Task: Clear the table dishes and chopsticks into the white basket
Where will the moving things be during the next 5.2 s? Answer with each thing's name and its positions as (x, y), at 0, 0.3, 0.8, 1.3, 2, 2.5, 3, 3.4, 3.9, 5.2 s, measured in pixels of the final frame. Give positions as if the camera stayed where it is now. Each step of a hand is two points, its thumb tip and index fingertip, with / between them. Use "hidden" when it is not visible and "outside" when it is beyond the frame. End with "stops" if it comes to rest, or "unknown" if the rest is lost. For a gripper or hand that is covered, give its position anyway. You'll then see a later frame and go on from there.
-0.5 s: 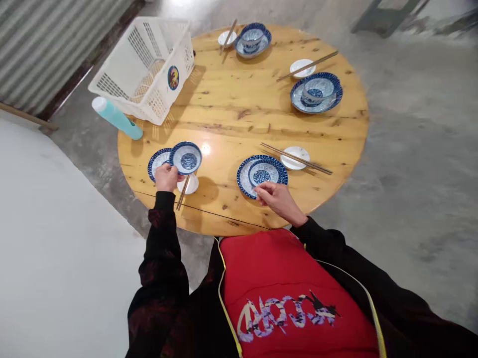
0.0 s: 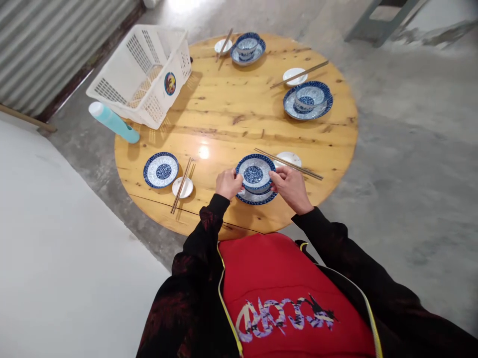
blue and white patterned bowl: (255, 174) (256, 178) (256, 179) (256, 179) (257, 180) (324, 195) (444, 197) (420, 104) (339, 76) (322, 78)
left hand: (239, 176)/(241, 181) (242, 178)/(241, 184) (243, 177)/(239, 182) (245, 177)/(247, 183) (242, 180)/(245, 185) (301, 194)/(302, 202) (420, 193)/(414, 206) (400, 107)/(392, 121) (326, 85)/(327, 92) (319, 79)/(312, 87)
right hand: (269, 172)/(270, 175) (272, 181)/(271, 182) (272, 180)/(274, 173) (269, 179)/(266, 185) (270, 182)/(266, 187) (345, 194)/(343, 205) (464, 199)/(458, 211) (437, 103)/(442, 114) (353, 72)/(356, 78) unknown

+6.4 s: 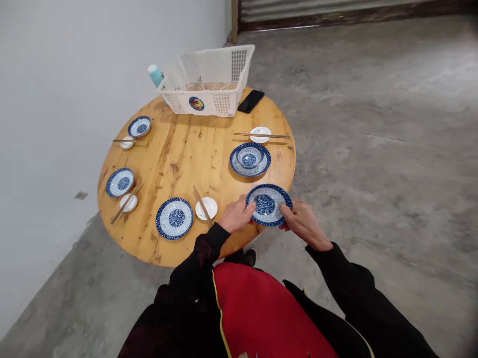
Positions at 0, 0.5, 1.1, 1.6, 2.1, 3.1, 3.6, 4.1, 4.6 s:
blue and white patterned bowl: (268, 205) (255, 150) (250, 155) (250, 156) (313, 144) (345, 83) (294, 44) (236, 54) (203, 76)
left hand: (254, 202)/(252, 204) (242, 153)/(242, 157) (239, 157)/(234, 154) (241, 154)/(238, 158) (299, 141)/(291, 141) unknown
right hand: (280, 206)/(280, 212) (266, 151)/(265, 154) (261, 151)/(260, 147) (254, 151)/(251, 154) (323, 141)/(312, 145) (350, 77)/(355, 83) (298, 38)/(297, 46) (241, 51)/(234, 58) (210, 83)/(207, 82)

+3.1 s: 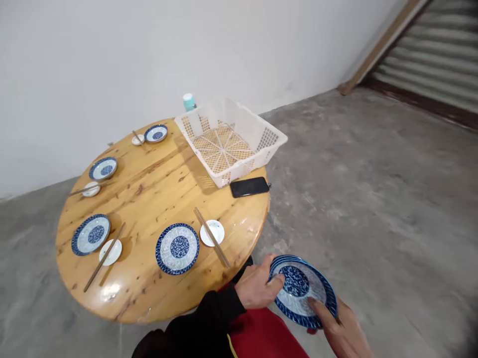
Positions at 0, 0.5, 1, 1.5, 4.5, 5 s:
blue and white patterned bowl: (300, 290) (273, 195) (233, 146) (218, 132) hidden (202, 139)
right hand: (307, 294)/(312, 304) (277, 194)/(279, 197) (236, 148)/(230, 147) (223, 141)/(221, 139) unknown

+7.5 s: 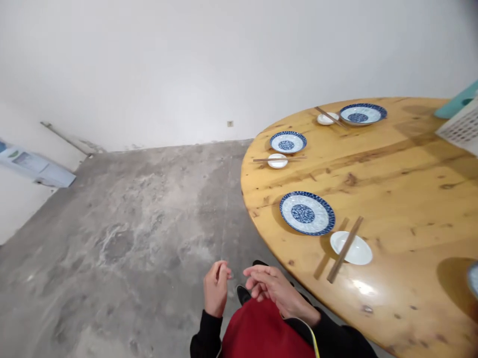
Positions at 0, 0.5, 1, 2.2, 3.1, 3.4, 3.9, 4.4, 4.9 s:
blue and white patterned plate: (362, 114) (362, 114) (362, 114) (362, 114) (375, 109) (363, 114) (293, 140) (291, 145) (292, 147)
left hand: (225, 262)/(230, 265) (196, 188)/(199, 197) (195, 148)/(195, 155) (312, 80)/(310, 86) (376, 88)/(368, 90) unknown
right hand: (248, 272)/(245, 274) (210, 181)/(208, 187) (212, 143)/(212, 147) (302, 90)/(299, 101) (374, 110)/(369, 108) (351, 104)/(347, 105) (284, 134)/(282, 134) (280, 142)/(278, 142) (284, 144)/(280, 148)

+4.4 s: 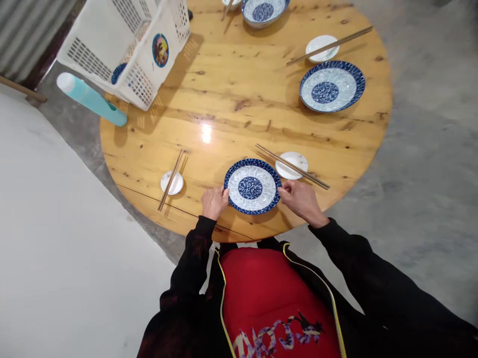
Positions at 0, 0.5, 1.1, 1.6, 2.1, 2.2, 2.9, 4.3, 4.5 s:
blue and white patterned plate: (252, 186) (252, 184) (248, 188) (292, 206) (379, 205) (410, 191) (450, 104) (323, 94) (322, 97)
left hand: (227, 189)/(224, 197) (228, 186)/(223, 195) (229, 189)/(225, 199) (268, 211)/(261, 221) (351, 199)/(336, 209) (381, 187)/(366, 198) (434, 115)/(431, 130) (325, 103)/(320, 116) (325, 103)/(320, 116)
right hand: (282, 190)/(280, 194) (279, 183)/(282, 186) (275, 189)/(277, 195) (342, 209)/(340, 218) (460, 220)/(447, 232) outside outside (357, 62)/(360, 65) (355, 68)/(346, 72)

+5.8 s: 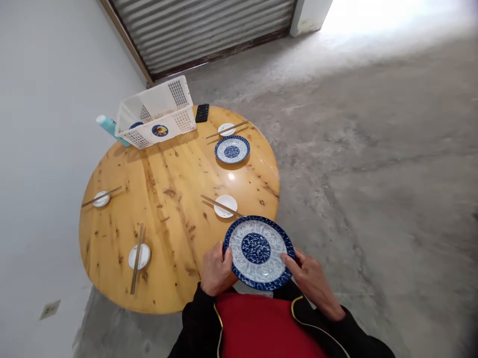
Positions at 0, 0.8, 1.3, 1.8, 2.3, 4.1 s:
blue and white patterned plate: (258, 252) (335, 185) (279, 145) (241, 143) (234, 146) (252, 130)
left hand: (228, 248)/(227, 256) (299, 195)/(300, 202) (261, 162)/(264, 166) (232, 158)/(236, 162) (227, 160)/(228, 167) (247, 141)/(243, 150)
right hand: (283, 253)/(285, 263) (361, 179)/(370, 190) (292, 134)/(301, 140) unknown

